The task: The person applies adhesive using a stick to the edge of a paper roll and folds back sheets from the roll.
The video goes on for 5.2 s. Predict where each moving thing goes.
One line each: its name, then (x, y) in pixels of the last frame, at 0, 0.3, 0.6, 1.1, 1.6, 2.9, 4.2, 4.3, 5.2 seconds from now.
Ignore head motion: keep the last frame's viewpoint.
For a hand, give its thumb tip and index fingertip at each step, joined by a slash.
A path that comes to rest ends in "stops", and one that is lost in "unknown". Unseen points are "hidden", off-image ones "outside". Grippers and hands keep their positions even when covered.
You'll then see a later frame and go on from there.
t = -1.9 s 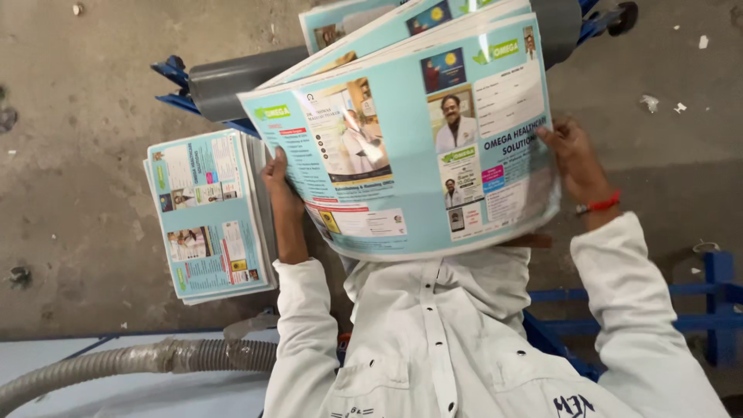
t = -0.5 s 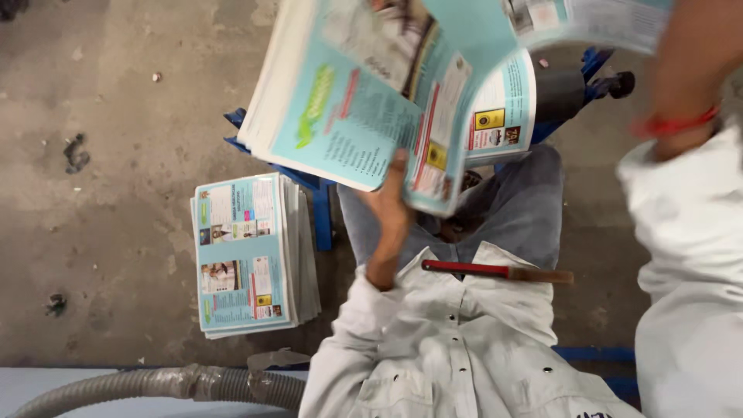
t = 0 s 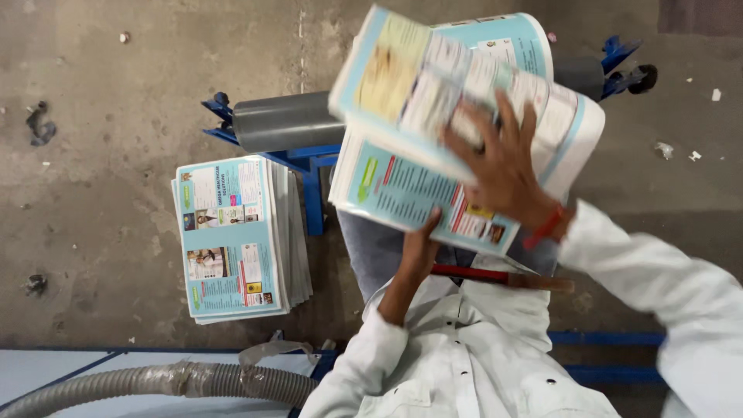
bunch of laminated turquoise printed sheets: (464, 139) (462, 125) (459, 128) (527, 176) (453, 177) (208, 270) (228, 303) stops
long red stick tool with wooden handle: (502, 278) (502, 278) (502, 278) (502, 278) (502, 278) (502, 278) (505, 277) (506, 271) (514, 192)
roll of laminated printed paper on gray tube: (493, 49) (493, 49) (493, 49) (493, 49) (493, 49) (493, 49) (445, 160) (444, 162) (431, 183)
left hand: (440, 215)/(443, 209) (415, 247)/(409, 232) (410, 191)/(405, 183) (391, 67)/(388, 58) (351, 241)/(345, 233) (239, 328)/(234, 327) unknown
right hand: (466, 187)/(443, 137) (508, 27)/outside (562, 128)/(575, 99) (593, 254)/(600, 236) (564, 229)/(579, 220) (401, 296)/(397, 285) (521, 283)/(508, 294) (524, 279)/(507, 288) (518, 194)/(505, 197)

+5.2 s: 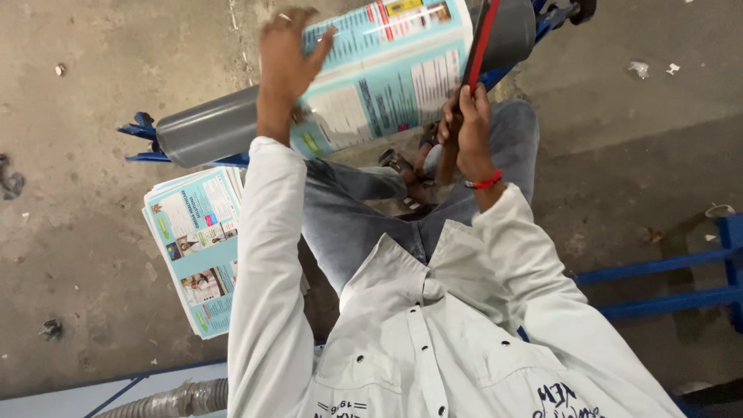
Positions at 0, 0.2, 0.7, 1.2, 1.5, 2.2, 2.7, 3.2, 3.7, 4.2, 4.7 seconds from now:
long red stick tool with wooden handle: (468, 87) (426, 120) (473, 95) (417, 119) (486, 70) (489, 63) (423, 97) (440, 108) (472, 56) (447, 66) (408, 109)
roll of laminated printed paper on gray tube: (371, 87) (372, 87) (380, 60) (385, 61) (388, 56) (382, 61) (372, 54) (385, 71) (362, 62) (367, 49) (346, 52)
bunch of laminated turquoise printed sheets: (371, 29) (373, 39) outside (386, 15) outside outside (381, 2) (395, 19) outside outside (366, 5)
left hand: (332, 35)/(318, 19) (363, 85)/(331, 23) (326, 2)/outside (362, 73)/(339, 20) (332, 7)/outside (331, 26)/outside (352, 51)/(326, 6) (365, 67)/(345, 18) (312, 32)/outside (318, 32)/outside (319, 56)/(305, 9)
right hand: (467, 85)/(456, 91) (427, 92)/(417, 105) (470, 88)/(461, 103) (415, 94)/(412, 111) (483, 54)/(475, 67) (484, 44)/(477, 60) (416, 83)/(412, 99) (454, 68)/(444, 82) (470, 36)/(462, 51) (449, 63)/(447, 77) (407, 88)/(405, 107)

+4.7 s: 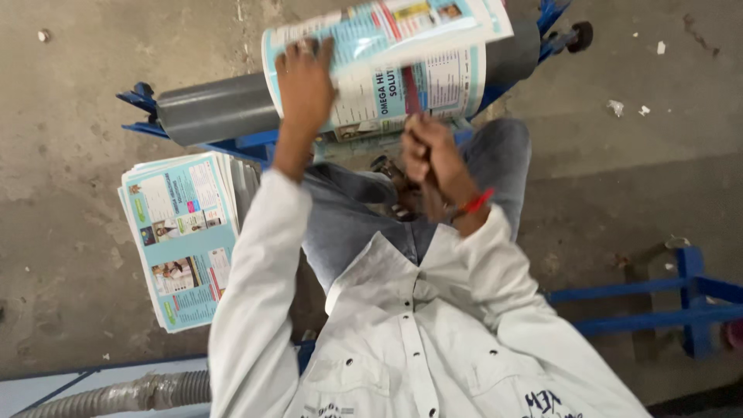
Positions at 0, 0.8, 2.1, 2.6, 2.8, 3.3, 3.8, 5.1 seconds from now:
long red stick tool with wooden handle: (420, 134) (424, 127) (543, 108) (500, 95) (447, 110) (490, 144) (490, 134) (426, 141)
roll of laminated printed paper on gray tube: (381, 79) (378, 90) (392, 94) (393, 100) (391, 94) (394, 111) (403, 84) (402, 88)
bunch of laminated turquoise printed sheets: (385, 33) (374, 53) (392, 79) (392, 90) (386, 91) (398, 97) (358, 21) (403, 60)
left hand: (336, 76)/(327, 31) (339, 99)/(331, 52) (348, 77)/(340, 62) (341, 78)/(339, 79) (342, 81)/(339, 82) (341, 113)/(350, 77) (352, 17)/(347, 10) (375, 114)/(364, 59)
right hand: (422, 114)/(419, 131) (422, 124)/(422, 132) (525, 125)/(515, 126) (500, 95)/(501, 90) (424, 128)/(417, 118) (487, 148)/(493, 153) (495, 121)/(486, 137) (432, 122)/(421, 135)

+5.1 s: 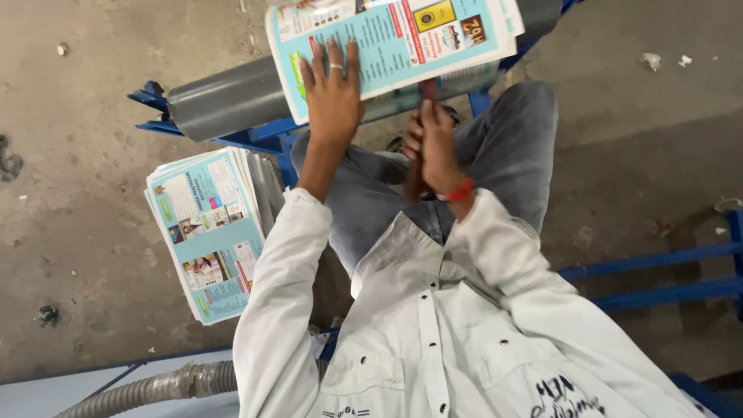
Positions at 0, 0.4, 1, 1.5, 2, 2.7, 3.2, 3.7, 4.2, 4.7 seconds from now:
long red stick tool with wooden handle: (424, 122) (483, 66) (437, 112) (478, 75) (483, 88) (493, 57) (454, 81) (446, 85) (484, 50) (436, 115)
roll of laminated printed paper on gray tube: (395, 70) (410, 38) (399, 57) (406, 69) (398, 69) (396, 47) (400, 42) (405, 59) (395, 46) (395, 47)
bunch of laminated turquoise printed sheets: (392, 41) outside (397, 27) (391, 8) (392, 27) outside outside (397, 18) outside (383, 2)
left hand: (370, 99)/(351, 45) outside (371, 65)/(357, 32) (359, 51)/(344, 10) (363, 71)/(357, 25) (349, 7)/outside (345, 28)/outside (369, 62)/(368, 26) (338, 23)/(329, 1) (351, 56)/(337, 15)
right hand: (428, 102)/(418, 116) (479, 54)/(470, 69) (442, 80)/(436, 92) (470, 59)/(465, 63) (490, 72)/(474, 83) (495, 42)/(490, 51) (455, 54)/(451, 66) (456, 46)/(448, 56) (485, 30)/(479, 42) (434, 84)/(427, 96)

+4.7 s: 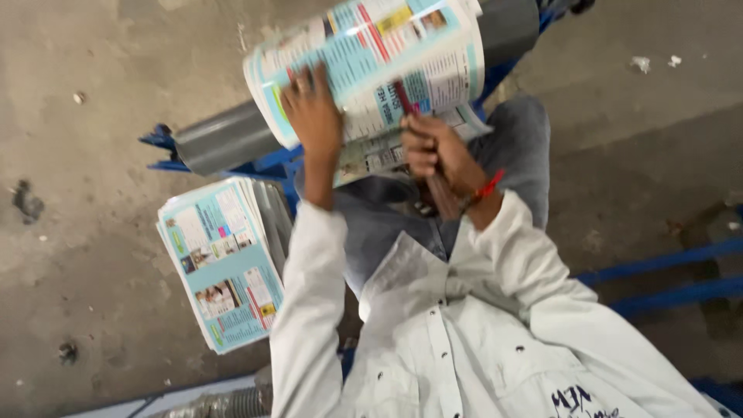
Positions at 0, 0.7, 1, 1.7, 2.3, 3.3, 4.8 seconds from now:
long red stick tool with wooden handle: (423, 146) (434, 155) (466, 74) (470, 74) (411, 127) (466, 90) (371, 130)
roll of laminated printed paper on gray tube: (377, 84) (368, 88) (375, 82) (374, 85) (360, 98) (370, 106) (367, 93)
bunch of laminated turquoise printed sheets: (362, 44) (365, 59) (358, 27) (363, 26) (359, 38) (365, 38) (368, 46)
left hand: (336, 95)/(319, 60) (336, 119)/(323, 70) (336, 64)/(316, 34) (326, 51)/(327, 41) (349, 87)/(329, 59) (331, 68)/(332, 56) (341, 68)/(339, 38)
right hand: (417, 118)/(411, 129) (425, 117)/(420, 128) (465, 57)/(459, 68) (468, 57)/(462, 68) (403, 97)/(402, 109) (462, 77)/(455, 89) (366, 123)/(365, 130)

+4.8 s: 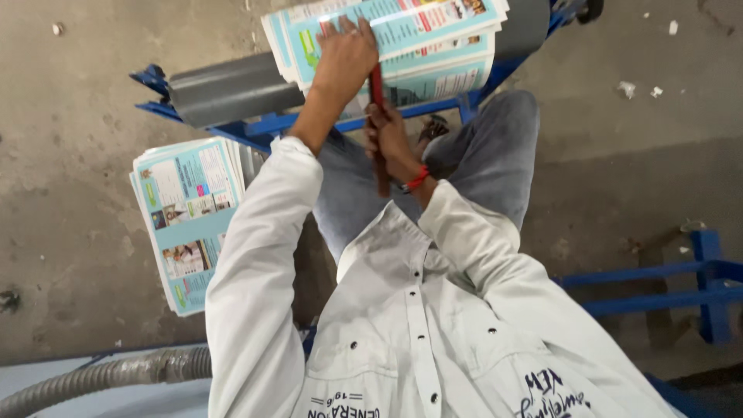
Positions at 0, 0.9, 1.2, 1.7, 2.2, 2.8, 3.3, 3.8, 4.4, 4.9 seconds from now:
long red stick tool with wooden handle: (378, 116) (417, 212) (430, 244) stops
roll of laminated printed paper on gray tube: (395, 70) (183, 157) stops
bunch of laminated turquoise printed sheets: (389, 29) (385, 42) (378, 54) (372, 84) (410, 100) (356, 170) (348, 171) (303, 87) (403, 112) (396, 102)
left hand: (358, 47)/(361, 16) (355, 66)/(359, 34) (360, 100)/(360, 71) (346, 200)/(304, 164) (314, 186)/(323, 174) (251, 238)/(260, 231) (259, 208)/(274, 194) (199, 217)/(196, 192) (394, 170)/(392, 157) (380, 195)/(368, 179)
right hand: (375, 108)/(372, 115) (453, 224)/(439, 218) (532, 61)/(490, 78) (468, 149)/(460, 128) (493, 148)/(487, 117) (360, 330)/(364, 326) (429, 135)/(427, 141) (471, 45)/outside (390, 185)/(356, 150) unknown

